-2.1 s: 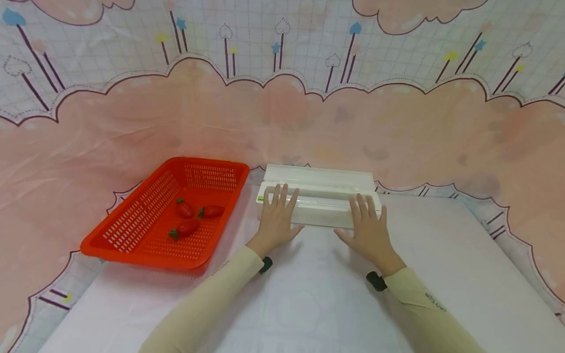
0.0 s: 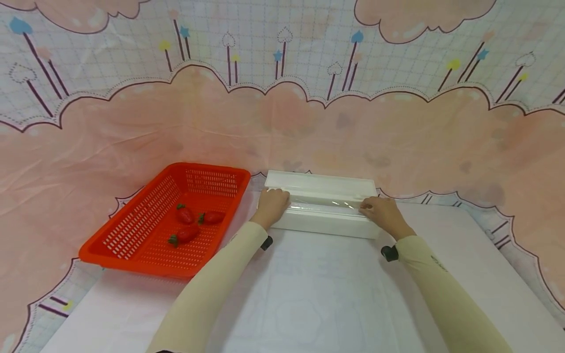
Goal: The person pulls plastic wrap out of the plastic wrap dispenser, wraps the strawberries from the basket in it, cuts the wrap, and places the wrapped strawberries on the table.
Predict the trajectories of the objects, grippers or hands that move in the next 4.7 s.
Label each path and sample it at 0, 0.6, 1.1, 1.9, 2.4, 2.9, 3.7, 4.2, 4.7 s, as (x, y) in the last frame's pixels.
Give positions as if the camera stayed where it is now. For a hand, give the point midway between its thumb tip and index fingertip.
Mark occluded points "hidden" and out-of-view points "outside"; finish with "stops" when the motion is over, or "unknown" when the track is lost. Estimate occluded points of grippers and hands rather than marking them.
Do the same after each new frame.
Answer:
clear plastic wrap: (323, 203) (323, 201) (324, 201) (324, 200) (324, 197) (324, 195) stops
left hand: (281, 201) (276, 202) (272, 199) (270, 190) (270, 186) (271, 187) (264, 181) (264, 173) (262, 165)
right hand: (354, 210) (360, 211) (363, 211) (368, 202) (369, 195) (373, 188) (374, 186) (378, 180) (383, 175)

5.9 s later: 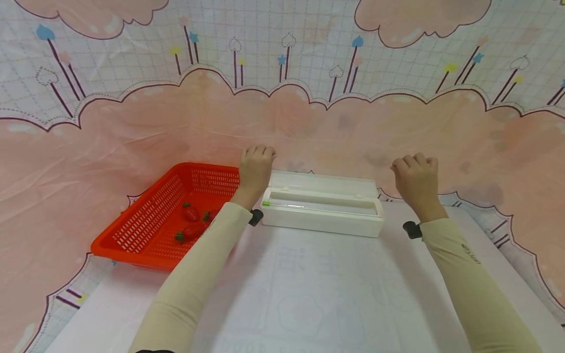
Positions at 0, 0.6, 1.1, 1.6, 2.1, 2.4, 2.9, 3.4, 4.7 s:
clear plastic wrap: (328, 184) (329, 181) (329, 178) (330, 187) (327, 227) (324, 247) (323, 249) stops
left hand: (269, 154) (268, 146) (267, 143) (264, 157) (255, 245) (253, 273) (259, 281) (252, 282) (228, 204)
right hand: (389, 164) (392, 155) (398, 150) (403, 167) (397, 245) (381, 285) (373, 294) (369, 298) (369, 299)

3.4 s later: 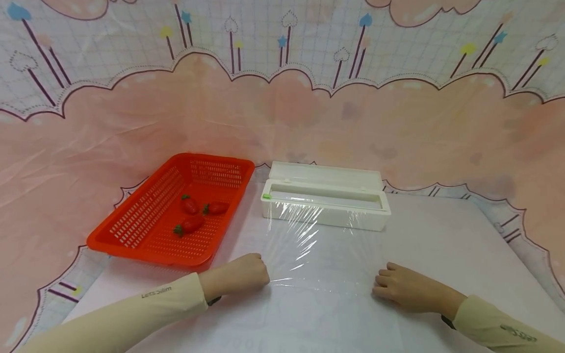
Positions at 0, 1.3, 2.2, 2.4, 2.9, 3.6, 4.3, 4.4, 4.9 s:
red strawberry: (216, 208) (216, 208) (216, 208) (216, 208) (216, 208) (217, 203) (218, 204) (218, 204) (212, 194)
left hand: (252, 278) (226, 199) (204, 197) (207, 194) (210, 196) (216, 207) (218, 207) (218, 206) (214, 199)

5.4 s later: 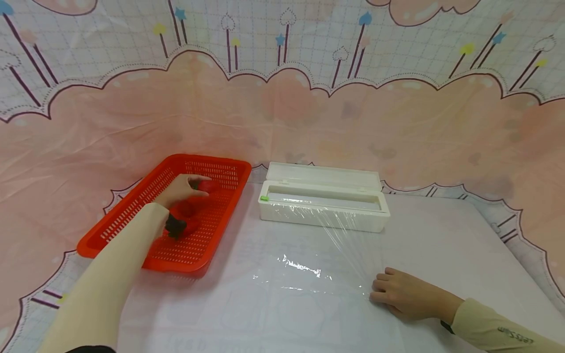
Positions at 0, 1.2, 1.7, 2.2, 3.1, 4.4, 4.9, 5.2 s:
red strawberry: (206, 186) (223, 180) (255, 200) (290, 215) (329, 257) (330, 266) stops
clear plastic wrap: (320, 249) (319, 250) (319, 250) (319, 252) (328, 245) stops
left hand: (205, 188) (223, 182) (252, 201) (286, 218) (325, 259) (324, 269) (324, 262) (322, 264)

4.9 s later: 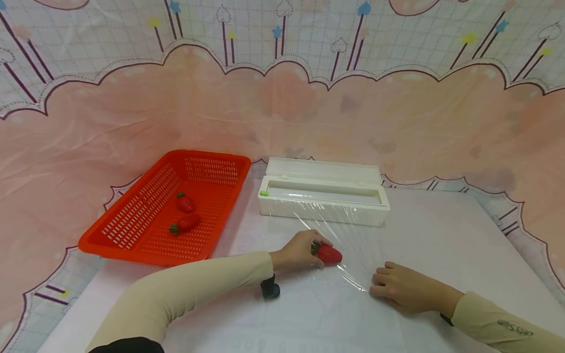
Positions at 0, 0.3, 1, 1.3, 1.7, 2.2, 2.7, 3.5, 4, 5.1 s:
clear plastic wrap: (331, 240) (330, 240) (322, 241) (322, 242) (320, 242) (321, 239) (322, 235) stops
left hand: (322, 256) (320, 258) (286, 256) (261, 269) (252, 270) (253, 262) (260, 244) (258, 246) (257, 244) (314, 252)
right hand: (368, 297) (368, 297) (367, 298) (368, 296) (368, 295) (377, 286) (377, 260) (374, 258) (382, 256) (330, 259)

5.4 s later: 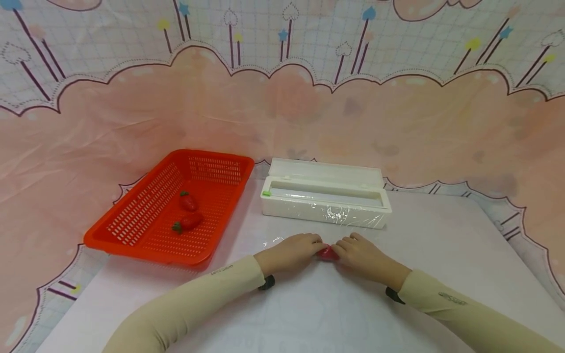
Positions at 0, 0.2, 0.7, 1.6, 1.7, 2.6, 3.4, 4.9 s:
red strawberry: (328, 253) (327, 252) (328, 250) (328, 240) (328, 241) (332, 238) (330, 233) (332, 220)
clear plastic wrap: (326, 231) (325, 231) (326, 227) (326, 222) (326, 222) (328, 219) (327, 217) (329, 210)
left hand: (314, 251) (314, 251) (314, 250) (317, 240) (317, 238) (320, 234) (321, 231) (317, 216)
right hand: (330, 256) (330, 252) (329, 249) (329, 243) (328, 243) (328, 239) (329, 234) (334, 219)

